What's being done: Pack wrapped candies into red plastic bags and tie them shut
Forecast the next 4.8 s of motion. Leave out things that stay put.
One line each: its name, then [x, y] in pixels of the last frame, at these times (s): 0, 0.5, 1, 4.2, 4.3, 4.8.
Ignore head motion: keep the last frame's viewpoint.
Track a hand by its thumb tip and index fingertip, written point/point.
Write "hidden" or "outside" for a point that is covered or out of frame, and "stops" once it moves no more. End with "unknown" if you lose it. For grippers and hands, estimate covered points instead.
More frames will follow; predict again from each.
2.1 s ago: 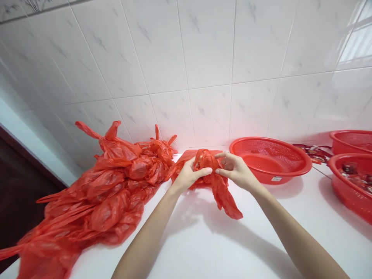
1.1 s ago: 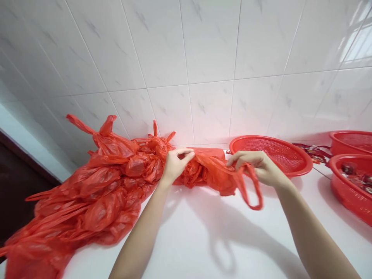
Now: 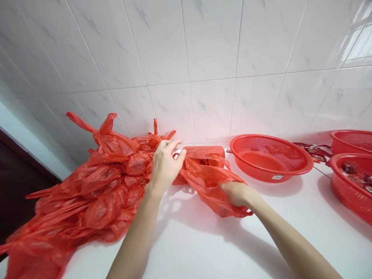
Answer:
red plastic bag: [214, 188] [217, 195] [221, 195] [232, 194] stops
handful of wrapped candies: hidden hidden hidden hidden [261, 161] [209, 200]
left hand: [184, 150]/[185, 144] [205, 196]/[206, 199] [197, 203]/[198, 202] [205, 207]/[208, 193] [203, 204]/[207, 193] unknown
right hand: [235, 200]/[224, 195] [241, 207]/[229, 204] [243, 197]/[239, 195] unknown

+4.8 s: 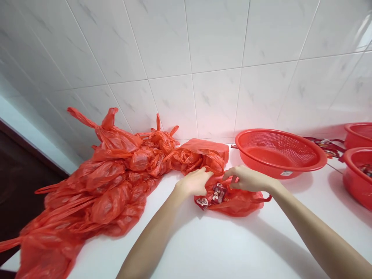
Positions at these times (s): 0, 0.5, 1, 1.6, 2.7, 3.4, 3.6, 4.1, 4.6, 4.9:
red plastic bag: [237, 192] [237, 193] [228, 195] [219, 178] [221, 193] [214, 181] [220, 179] [224, 180] [218, 186] [218, 193]
handful of wrapped candies: [214, 196] [213, 197] [220, 191] hidden hidden hidden hidden hidden hidden hidden
right hand: [235, 185]/[225, 185] [206, 219]/[205, 206] [231, 183]/[222, 179] [258, 169]/[252, 173] [239, 157]/[232, 151] [223, 157]/[213, 160] [236, 145]/[230, 151] [241, 143]/[239, 149] [228, 152]/[234, 164] [216, 170]/[228, 179]

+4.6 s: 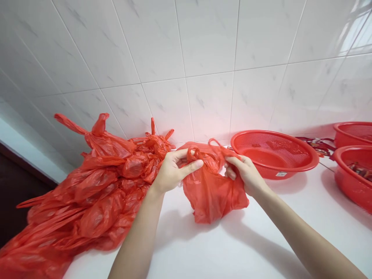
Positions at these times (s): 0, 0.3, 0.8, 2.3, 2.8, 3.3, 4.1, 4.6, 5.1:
red plastic bag: [214, 192] [214, 200] [212, 198] [210, 197] [211, 191] [202, 190] [216, 191] [214, 197] [220, 200]
left hand: [204, 162]/[201, 164] [215, 172]/[207, 180] [211, 164]/[211, 158] [212, 162]/[211, 174] [205, 159]/[205, 164] [192, 161]/[195, 161] [209, 157]/[208, 157] [210, 156]/[210, 154] [223, 172]/[222, 157]
right hand: [223, 156]/[229, 168] [212, 176]/[224, 184] [210, 183]/[218, 186] [219, 169]/[211, 168] [223, 167]/[217, 170] [219, 199]/[221, 209] [222, 165]/[221, 167] [232, 157]/[226, 156] [224, 167]/[225, 165]

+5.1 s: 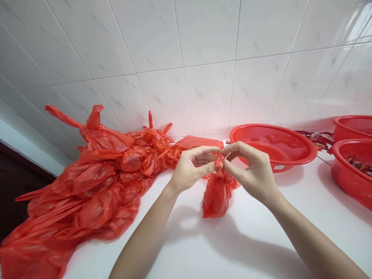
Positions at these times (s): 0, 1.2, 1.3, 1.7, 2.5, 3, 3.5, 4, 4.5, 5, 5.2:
red plastic bag: [217, 192] [211, 199] [211, 195] [206, 195] [207, 195] [223, 178] [219, 188] [214, 188] [213, 192] [217, 191] [225, 187]
left hand: [221, 165]/[221, 150] [201, 153]/[202, 142] [197, 152]/[196, 138] [201, 156]/[201, 143] [205, 157]/[197, 134] [222, 174]/[223, 145] [227, 177]/[231, 160] [216, 160]/[219, 155] [212, 156]/[213, 159] [218, 164]/[218, 146] [229, 181]/[229, 164]
right hand: [222, 160]/[224, 158] [210, 192]/[215, 187] [213, 190]/[218, 186] [202, 185]/[205, 180] [204, 175]/[213, 182] [222, 153]/[218, 156] [225, 153]/[222, 159] [211, 167]/[211, 172] [206, 180]/[212, 182] [215, 171]/[215, 173] [218, 164]/[218, 168]

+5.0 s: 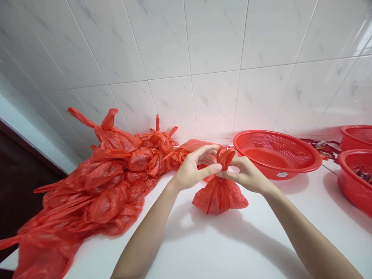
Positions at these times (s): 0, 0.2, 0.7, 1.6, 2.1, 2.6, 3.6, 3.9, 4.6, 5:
red plastic bag: [220, 192] [227, 189] [209, 180] [147, 141] stops
pack of red plastic bags: [196, 151] [196, 151] [196, 151] [196, 151] [196, 151] [196, 151] [206, 152] [211, 153] [208, 155] [207, 154]
left hand: [221, 167]/[221, 150] [231, 184]/[232, 168] [215, 154]/[213, 156] [157, 128]/[156, 123] [195, 162]/[197, 164] [201, 167]/[202, 153] [213, 157]/[214, 159] [201, 148]/[199, 155] [213, 167]/[209, 166] [205, 169]/[210, 158]
right hand: [218, 173]/[218, 176] [221, 167]/[221, 171] [245, 158]/[239, 155] [247, 183]/[239, 175] [230, 195]/[213, 179] [219, 173]/[220, 159] [217, 174]/[215, 162] [216, 168]/[220, 162] [226, 164]/[227, 167] [217, 167]/[214, 162]

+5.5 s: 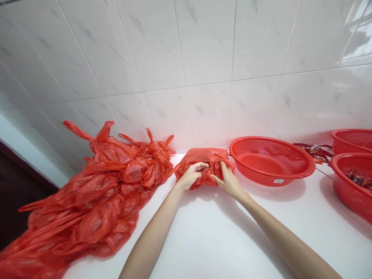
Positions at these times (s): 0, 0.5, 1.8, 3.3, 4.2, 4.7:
red plastic bag: [208, 175] [209, 180] [207, 171] [219, 172] [217, 179] [219, 181]
left hand: [200, 178]/[209, 167] [209, 170]/[209, 171] [190, 151]/[194, 149] [196, 155]/[196, 159] [187, 162]/[192, 159] [186, 158]/[188, 156]
right hand: [211, 175]/[216, 165] [226, 173]/[220, 168] [222, 165]/[211, 167] [233, 168]/[242, 174] [247, 173]/[228, 156] [230, 194]/[223, 193]

